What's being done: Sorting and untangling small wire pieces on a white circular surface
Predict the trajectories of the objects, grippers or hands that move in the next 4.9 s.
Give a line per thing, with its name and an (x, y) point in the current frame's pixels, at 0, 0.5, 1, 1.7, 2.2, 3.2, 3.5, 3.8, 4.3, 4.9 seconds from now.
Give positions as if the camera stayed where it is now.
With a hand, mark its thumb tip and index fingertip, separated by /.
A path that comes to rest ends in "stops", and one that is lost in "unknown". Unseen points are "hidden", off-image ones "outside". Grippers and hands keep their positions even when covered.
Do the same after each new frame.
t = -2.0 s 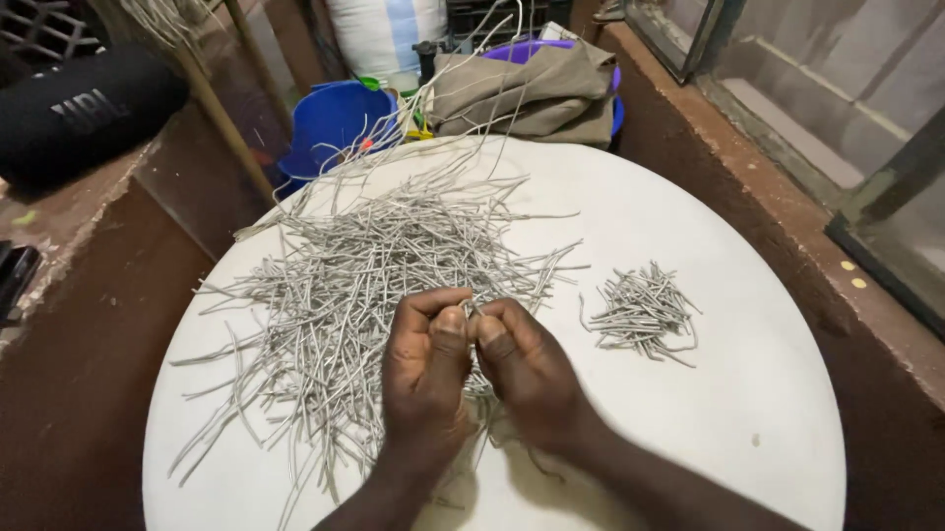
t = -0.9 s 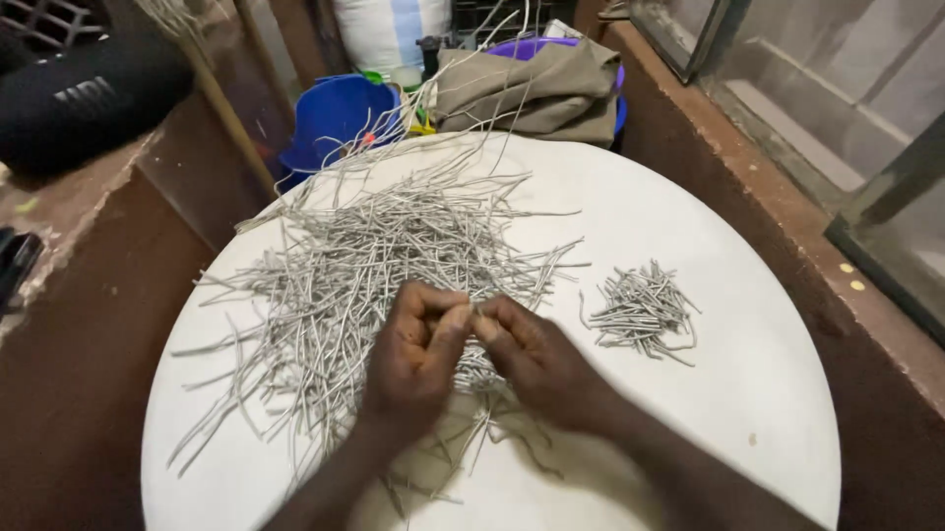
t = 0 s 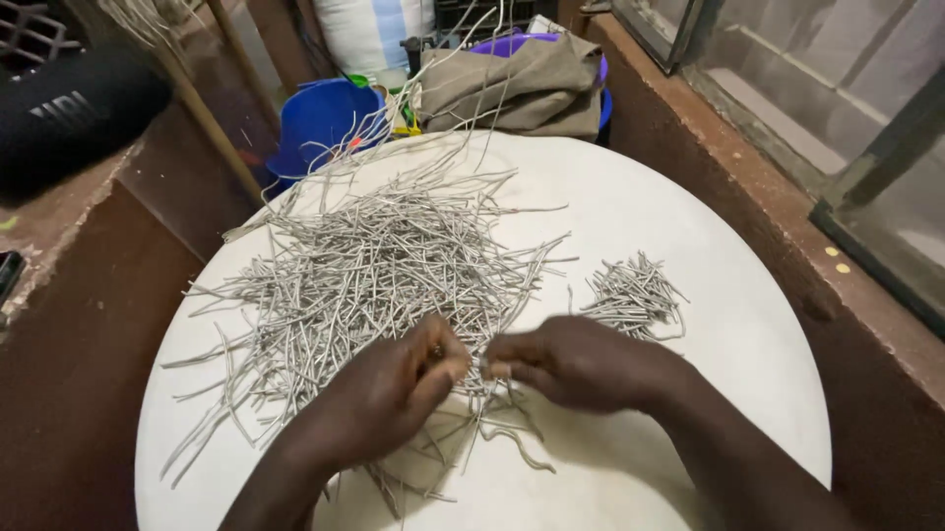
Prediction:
short grey wire piece: (477, 363) (457, 308) (485, 357) (505, 394) (465, 311) (493, 335) (537, 285) (633, 262) hidden hidden
left hand: (458, 368)/(455, 373) (449, 318)/(452, 314) (469, 367)/(468, 366) (479, 418)/(486, 398) (459, 332)/(452, 316) (472, 377)/(477, 278) (469, 365)/(456, 263) (406, 320)/(401, 256) (356, 298)/(351, 245) (397, 306)/(413, 272)
right hand: (492, 373)/(488, 379) (465, 321)/(454, 343) (504, 367)/(489, 362) (525, 397)/(536, 411) (484, 315)/(475, 334) (478, 343)/(475, 352) (534, 290)/(528, 294) (637, 269)/(632, 272) (512, 316)/(520, 322) (551, 330)/(553, 336)

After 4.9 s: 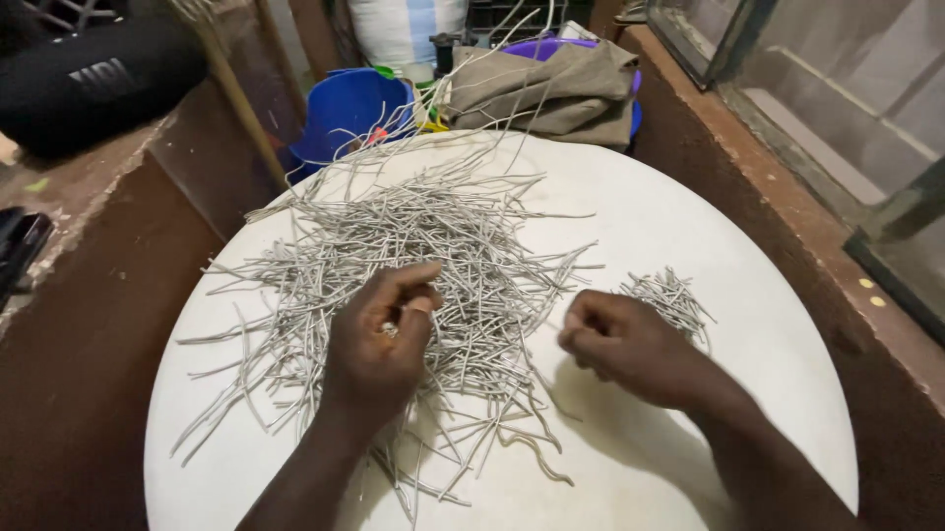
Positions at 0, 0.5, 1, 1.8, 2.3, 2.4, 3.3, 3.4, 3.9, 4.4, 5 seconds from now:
grey wire piece: hidden (522, 338) (503, 322) (484, 321) (504, 319) (490, 309) (485, 321) (485, 313) (538, 301) (507, 351) (657, 294)
left hand: (422, 303)/(441, 270) (493, 345)/(492, 350) (483, 331)/(487, 318) (465, 327)/(483, 307) (480, 330)/(474, 343) (471, 323)/(469, 334) (471, 323)/(477, 329) (471, 322)/(478, 317) (478, 379)/(510, 340) (499, 382)/(513, 300) (439, 308)/(435, 254)
right hand: (572, 340)/(573, 346) (544, 348)/(556, 359) (533, 326)/(521, 362) (499, 341)/(485, 344) (533, 327)/(516, 327) (515, 331)/(505, 334) (491, 350)/(472, 352) (486, 341)/(478, 359) (557, 316)/(524, 308) (511, 361)/(506, 355) (645, 306)/(653, 287)

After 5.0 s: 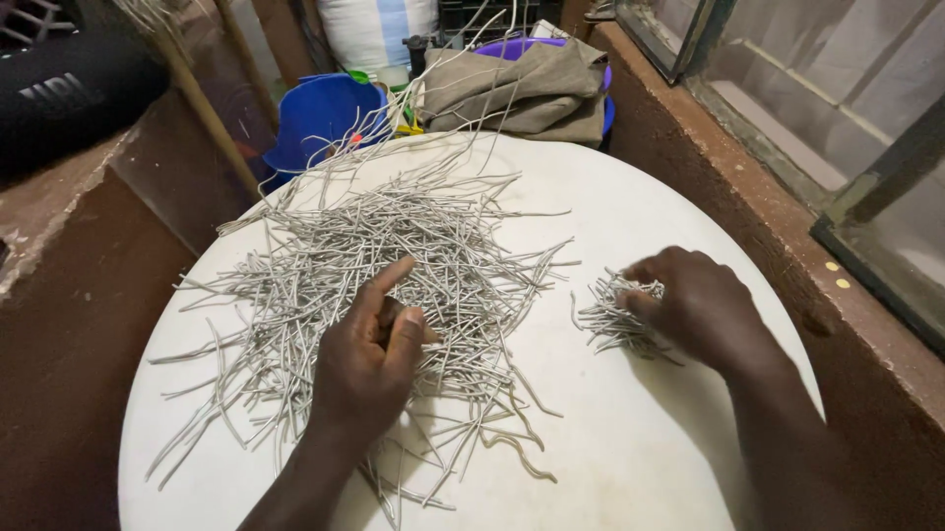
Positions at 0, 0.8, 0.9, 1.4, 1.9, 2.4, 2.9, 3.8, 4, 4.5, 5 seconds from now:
grey wire piece: hidden (528, 337) (524, 340) (490, 336) (470, 318) (486, 330) (495, 363) (476, 324) (458, 316) (482, 317) (482, 330)
left hand: (414, 312)/(408, 258) (472, 346)/(480, 313) (499, 357)/(504, 316) (473, 343)/(473, 349) (464, 330)/(471, 331) (471, 340)/(473, 340) (457, 380)/(463, 379) (461, 334)/(467, 346) (459, 329)/(464, 335) (468, 332)/(486, 332) (478, 351)/(478, 294)
right hand: (621, 299)/(628, 280) (589, 333)/(584, 336) (566, 339)/(566, 342) (507, 339)/(506, 341) (485, 335)/(482, 330) (505, 335)/(502, 339) (515, 366)/(513, 370) (495, 334)/(486, 331) (476, 336)/(474, 336) (490, 335)/(472, 347) (486, 328)/(484, 345)

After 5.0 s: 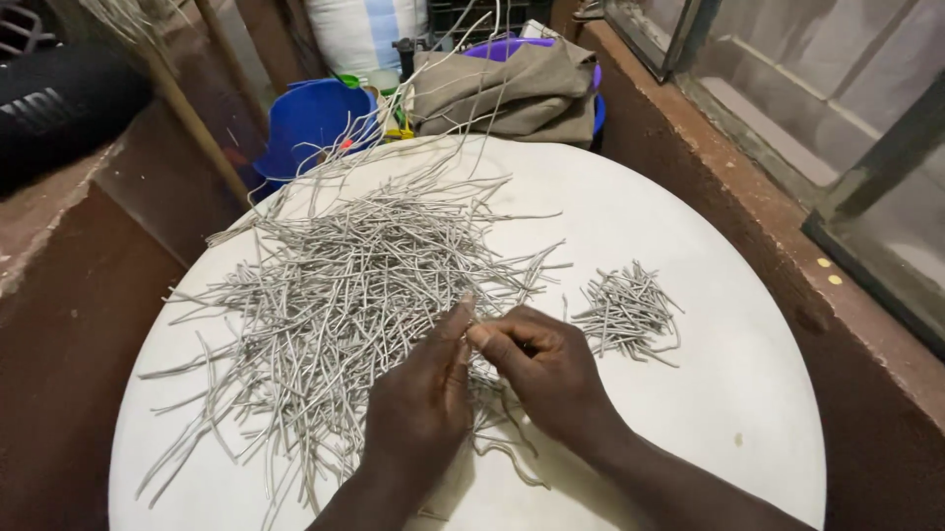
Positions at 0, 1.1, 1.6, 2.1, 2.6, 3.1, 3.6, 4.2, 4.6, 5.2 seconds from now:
long grey wire piece: hidden hidden hidden hidden (452, 307) (442, 325) (441, 322) (433, 318) (433, 309) (444, 340)
left hand: (466, 358)/(465, 300) (531, 429)/(540, 398) (527, 430)/(537, 401) (399, 313)/(384, 266) (415, 326)/(419, 316) (428, 331)/(420, 320) (421, 332)/(428, 312) (405, 320)/(409, 314) (410, 324)/(421, 313) (420, 352)/(433, 344)
right hand: (474, 335)/(472, 351) (503, 271)/(511, 279) (478, 246)/(490, 259) (496, 295)/(490, 289) (487, 302)/(485, 309) (462, 336)/(450, 331) (458, 325)/(472, 340) (430, 331)/(426, 362) (437, 329)/(435, 343) (452, 347)/(465, 390)

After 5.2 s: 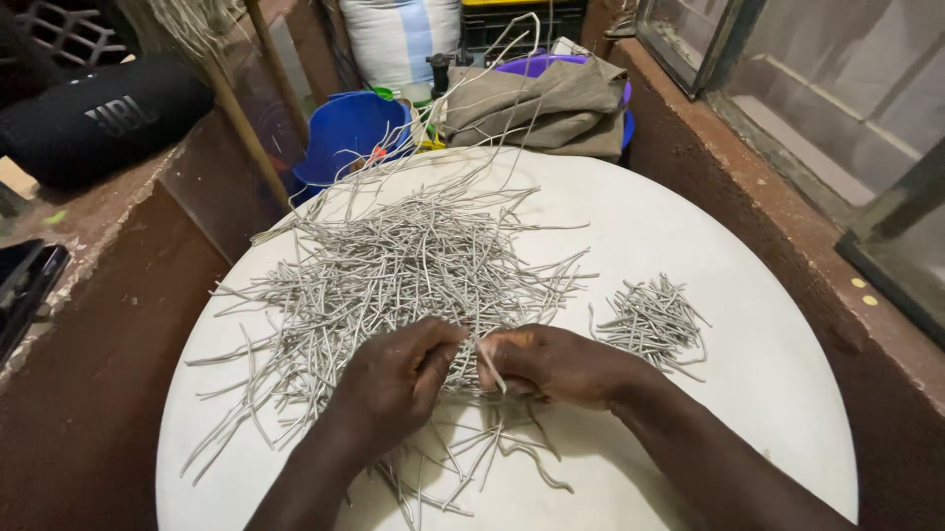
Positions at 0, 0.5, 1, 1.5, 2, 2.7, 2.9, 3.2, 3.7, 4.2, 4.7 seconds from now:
long grey wire piece: (475, 342) (474, 314) (480, 378) (467, 324) (470, 320) (471, 322) (462, 318) (476, 385) (435, 343) (478, 345) (476, 350)
left hand: (452, 352)/(464, 346) (450, 327)/(463, 320) (449, 393)/(462, 390) (450, 334)/(458, 319) (454, 334)/(464, 327) (455, 337)/(465, 331) (446, 335)/(452, 322) (455, 391)/(467, 394) (428, 341)/(461, 317) (463, 354)/(483, 323) (481, 364)/(484, 329)
right hand: (484, 349)/(494, 392) (489, 310)/(476, 337) (483, 381)/(502, 415) (482, 319)/(481, 356) (483, 316)/(495, 348) (481, 326)/(484, 350) (472, 314)/(467, 353) (491, 423)/(507, 429) (626, 319)/(636, 326) (487, 342)/(492, 362) (484, 343)/(509, 363)

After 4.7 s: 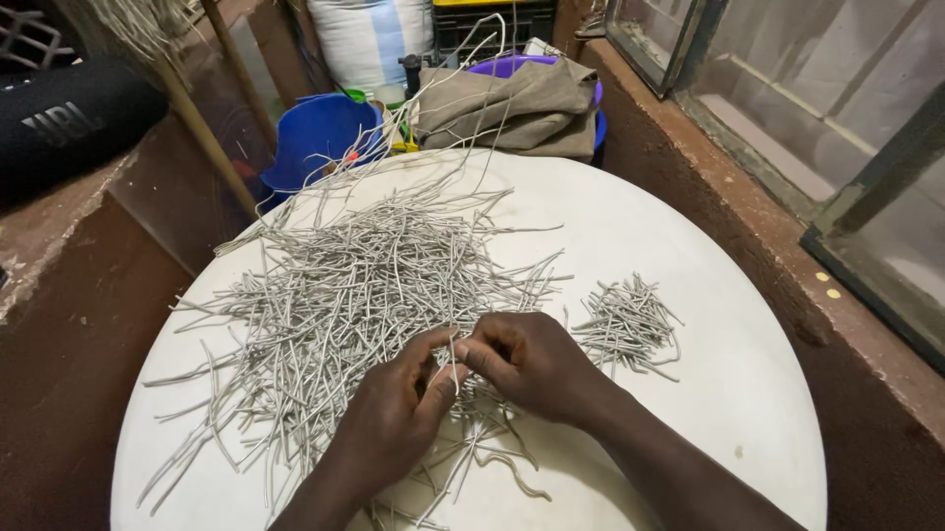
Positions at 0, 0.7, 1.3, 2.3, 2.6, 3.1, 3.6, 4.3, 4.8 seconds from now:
long grey wire piece: (452, 357) (432, 355) (329, 331) (376, 338) (439, 306) (442, 318) (445, 324) (455, 350) (426, 341)
left hand: (456, 371)/(460, 335) (436, 348)/(450, 335) (358, 322)/(365, 315) (401, 341)/(418, 329) (339, 325)/(351, 274) (409, 328)/(404, 310) (410, 335)/(406, 332) (429, 370)/(418, 375) (401, 332)/(402, 341)
right hand: (459, 349)/(485, 369) (465, 349)/(474, 360) (510, 306)/(510, 327) (462, 345)/(461, 332) (493, 310)/(496, 312) (485, 331)/(479, 316) (486, 328)/(479, 326) (488, 344)/(479, 328) (452, 351)/(448, 348)

